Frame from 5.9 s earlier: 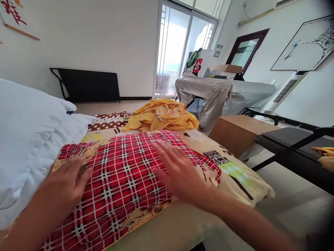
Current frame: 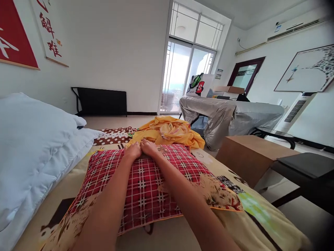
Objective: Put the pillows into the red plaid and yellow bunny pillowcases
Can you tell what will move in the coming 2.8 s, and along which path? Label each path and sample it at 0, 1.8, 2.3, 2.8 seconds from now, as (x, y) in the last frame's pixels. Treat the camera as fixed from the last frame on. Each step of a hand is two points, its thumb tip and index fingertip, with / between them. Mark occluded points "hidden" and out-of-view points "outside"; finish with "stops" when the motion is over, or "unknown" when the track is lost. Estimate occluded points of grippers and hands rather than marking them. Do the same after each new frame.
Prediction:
red plaid pillow: (146, 185) (141, 185) (141, 214) (147, 202)
right hand: (137, 145)/(140, 144) (196, 167)/(199, 168) (185, 157)/(185, 154) (144, 160)/(146, 162)

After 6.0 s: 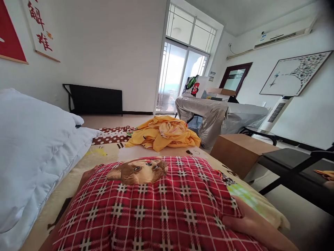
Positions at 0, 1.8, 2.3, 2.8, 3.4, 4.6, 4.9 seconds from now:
red plaid pillow: (149, 206) hidden (277, 143) stops
yellow bunny pillowcase: (170, 130) (170, 130) (170, 130) (170, 130) (168, 131) (148, 174) (146, 176)

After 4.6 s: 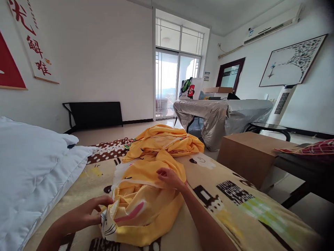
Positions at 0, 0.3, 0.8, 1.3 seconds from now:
yellow bunny pillowcase: (146, 195) (144, 198) (132, 185) (142, 211)
left hand: (105, 217)/(114, 204) (105, 200)/(113, 194) (78, 175)/(83, 167) (96, 199)/(99, 204)
right hand: (158, 177)/(154, 174) (159, 192)/(153, 180) (181, 162)/(176, 157) (173, 222)/(154, 205)

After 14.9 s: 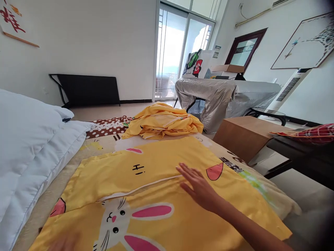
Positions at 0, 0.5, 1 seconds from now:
yellow bunny pillowcase: (154, 199) (154, 184) (155, 184)
right hand: (180, 183)/(176, 168) (169, 149)/(168, 145) (181, 141)/(181, 136)

